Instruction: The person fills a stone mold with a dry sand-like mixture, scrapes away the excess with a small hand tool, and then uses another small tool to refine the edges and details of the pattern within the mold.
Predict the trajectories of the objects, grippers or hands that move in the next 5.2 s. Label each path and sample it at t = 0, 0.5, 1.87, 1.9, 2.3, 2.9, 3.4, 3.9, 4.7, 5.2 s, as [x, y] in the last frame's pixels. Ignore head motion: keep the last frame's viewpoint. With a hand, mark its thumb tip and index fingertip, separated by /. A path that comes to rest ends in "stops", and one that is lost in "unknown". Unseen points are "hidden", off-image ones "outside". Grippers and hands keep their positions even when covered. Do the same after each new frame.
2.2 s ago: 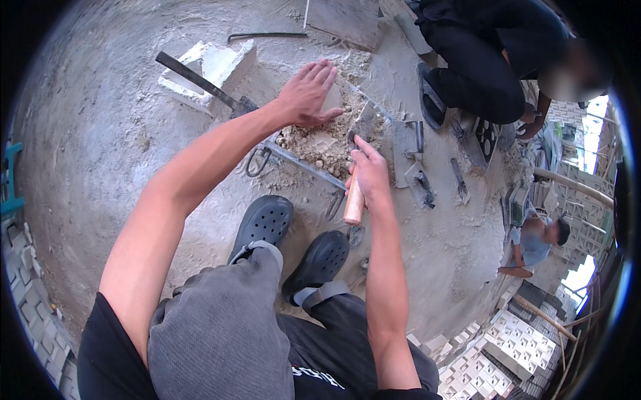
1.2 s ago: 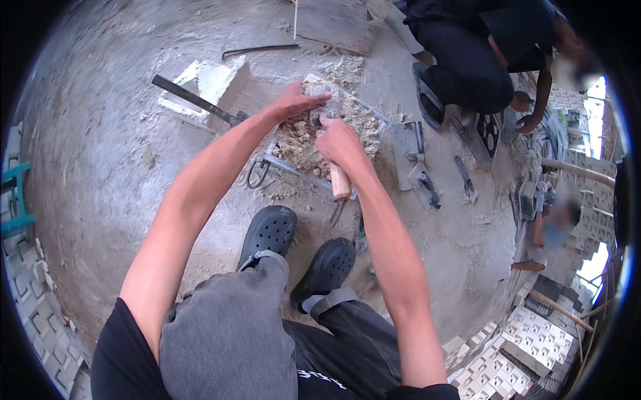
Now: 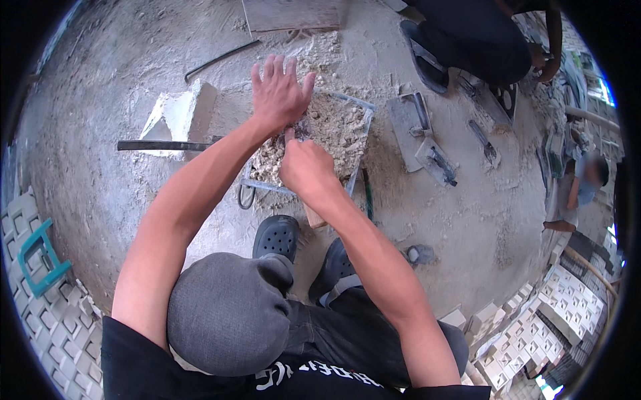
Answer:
small trowel with wooden handle: [301, 165] [314, 159] [306, 177] [307, 174] [368, 177] [402, 211] stops
rectangular float with dark handle: [437, 163] [437, 163] [437, 163] [437, 163] [437, 163] [437, 163] [432, 180] [429, 200] [428, 194] [433, 207]
left hand: [313, 76]/[290, 56] [306, 71]/[283, 47] [282, 166]/[262, 121] [287, 170]/[264, 122] [300, 164]/[283, 113] [309, 172]/[292, 118] [331, 186]/[303, 131] [351, 195]/[337, 140] [342, 164]/[326, 101] [339, 196]/[333, 132]
right hand: [293, 156]/[295, 156] [314, 168]/[306, 151] [324, 189]/[316, 176] [324, 188]/[315, 175] [367, 198]/[376, 172] [438, 171]/[452, 160] [430, 159]/[440, 170] [426, 187]/[438, 191] [429, 180]/[436, 185] [348, 142]/[347, 115]

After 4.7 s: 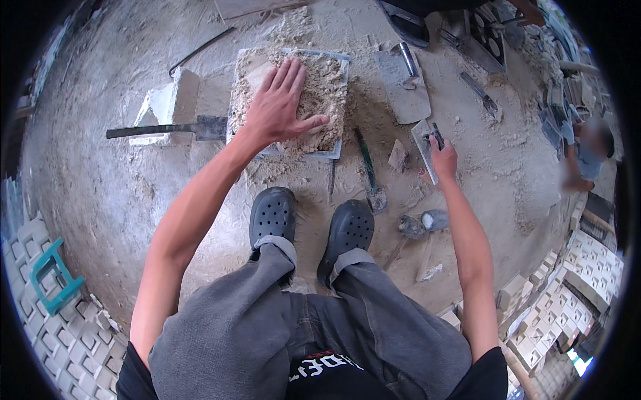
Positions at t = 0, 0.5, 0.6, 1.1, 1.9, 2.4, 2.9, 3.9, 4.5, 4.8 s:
rectangular float with dark handle: [431, 150] [434, 150] [434, 150] [434, 150] [434, 150] [434, 150] [434, 150] [411, 132] [319, 103] [313, 97]
left hand: [327, 120]/[299, 61] [329, 154]/[311, 89] [319, 161]/[286, 104] [326, 180]/[297, 132] [342, 172]/[322, 108] [293, 135]/[263, 99] [285, 113]/[256, 83] [331, 167]/[313, 117] [257, 103]/[242, 89] [246, 103]/[241, 91]
right hand: [431, 138]/[439, 144] [328, 96]/[323, 72] [326, 108]/[320, 80] [310, 148]/[300, 110] [330, 161]/[336, 126] [293, 148]/[296, 101] [286, 92]/[295, 56] [405, 122]/[417, 124] [311, 82]/[330, 90] [308, 67]/[331, 78]

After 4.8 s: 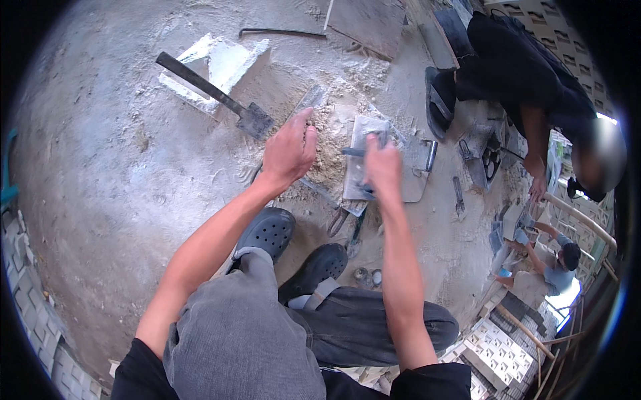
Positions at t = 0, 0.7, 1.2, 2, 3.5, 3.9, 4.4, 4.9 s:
rectangular float with dark handle: [367, 159] [366, 157] [352, 154] [357, 122] [317, 165] [322, 169] [321, 163] [349, 160]
left hand: [312, 128]/[308, 110] [302, 118]/[304, 111] [286, 111]/[301, 108] [321, 175]/[290, 113] [267, 181]/[263, 113] [269, 170]/[270, 118] [266, 170]/[272, 120] [319, 172]/[306, 106]
right hand: [377, 133]/[381, 148] [367, 130]/[370, 143] [348, 128]/[356, 138] [345, 97]/[358, 116] [306, 161]/[319, 161] [312, 169]/[326, 166] [313, 162]/[326, 161] [340, 149]/[346, 150]

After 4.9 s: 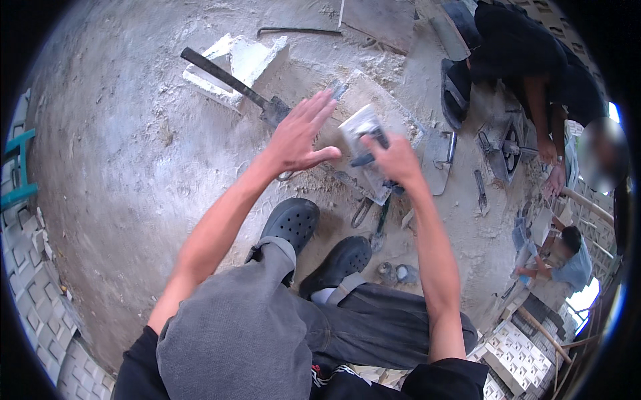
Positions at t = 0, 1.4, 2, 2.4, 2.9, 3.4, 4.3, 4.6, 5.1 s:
rectangular float with dark handle: [373, 150] [358, 138] [374, 128] [357, 150] [353, 149] [350, 154] [360, 146] [372, 172] [360, 163]
left hand: [343, 159]/[329, 97] [335, 176]/[319, 109] [332, 181]/[317, 125] [332, 189]/[306, 118] [332, 192]/[303, 117] [329, 193]/[298, 117] [336, 186]/[301, 124] [329, 198]/[312, 157] [325, 190]/[309, 150]
right hand: [364, 139]/[369, 141] [344, 130]/[358, 129] [363, 125]/[377, 123] [348, 147]/[359, 146] [339, 147]/[351, 144] [344, 148]/[352, 146] [350, 141]/[358, 139] [364, 177]/[373, 171] [360, 170]/[362, 159]

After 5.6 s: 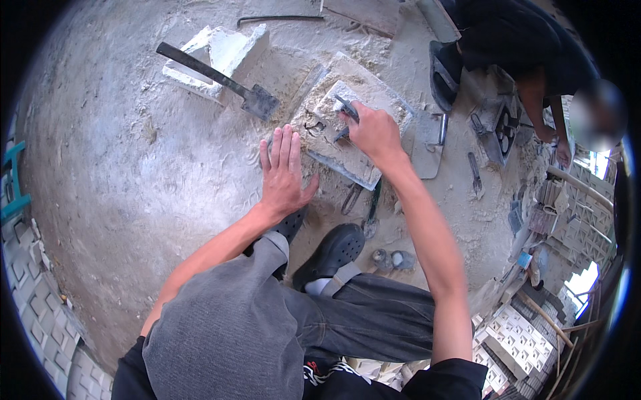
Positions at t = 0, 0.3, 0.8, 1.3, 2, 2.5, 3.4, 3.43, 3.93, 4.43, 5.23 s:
rectangular float with dark handle: [354, 120] [377, 155] [363, 165] [357, 147] [401, 145] [379, 123] [361, 110] [358, 111] [353, 108] [359, 100] [366, 112]
left hand: [314, 176]/[293, 134] [312, 173]/[292, 131] [312, 153]/[301, 113] [323, 114]/[322, 76] [330, 104]/[331, 64] [340, 106]/[336, 63] [313, 86]/[306, 51] [311, 87]/[303, 54] [305, 81]/[305, 64] [301, 81]/[300, 69] [310, 86]/[309, 73]
right hand: [346, 116]/[352, 110] [365, 151]/[370, 144] [349, 155]/[358, 154] [346, 125]/[356, 128] [402, 119]/[406, 137] [375, 91]/[380, 108] [350, 81]/[361, 92] [349, 81]/[359, 92] [348, 78]/[360, 90] [358, 73]/[369, 89] [355, 83]/[372, 110]

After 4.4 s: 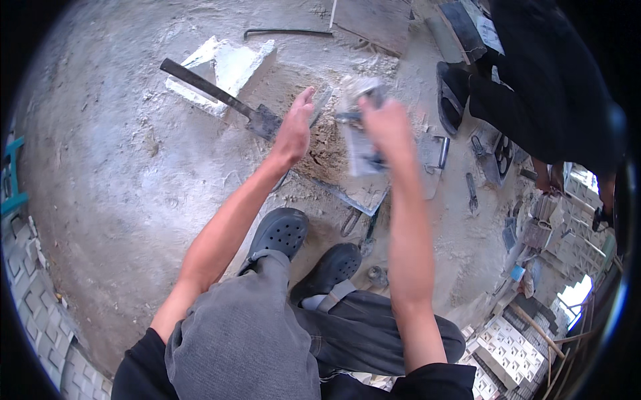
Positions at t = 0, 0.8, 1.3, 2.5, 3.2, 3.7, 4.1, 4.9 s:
rectangular float with dark handle: [366, 127] [371, 137] [370, 135] [382, 123] [430, 171] [350, 180] [317, 146] [361, 153]
left hand: [310, 105]/[308, 89] [319, 110]/[317, 94] [310, 109]/[309, 93] [298, 118]/[301, 102] [358, 157]/[337, 106] [304, 92]/[304, 71] [271, 107]/[279, 94] [299, 130]/[304, 112]
right hand: [367, 100]/[377, 115] [363, 108]/[378, 135] [348, 127]/[372, 133] [362, 113]/[382, 124] [430, 148]/[430, 166] [338, 170]/[346, 180] [303, 136]/[315, 147] [362, 125]/[365, 142]

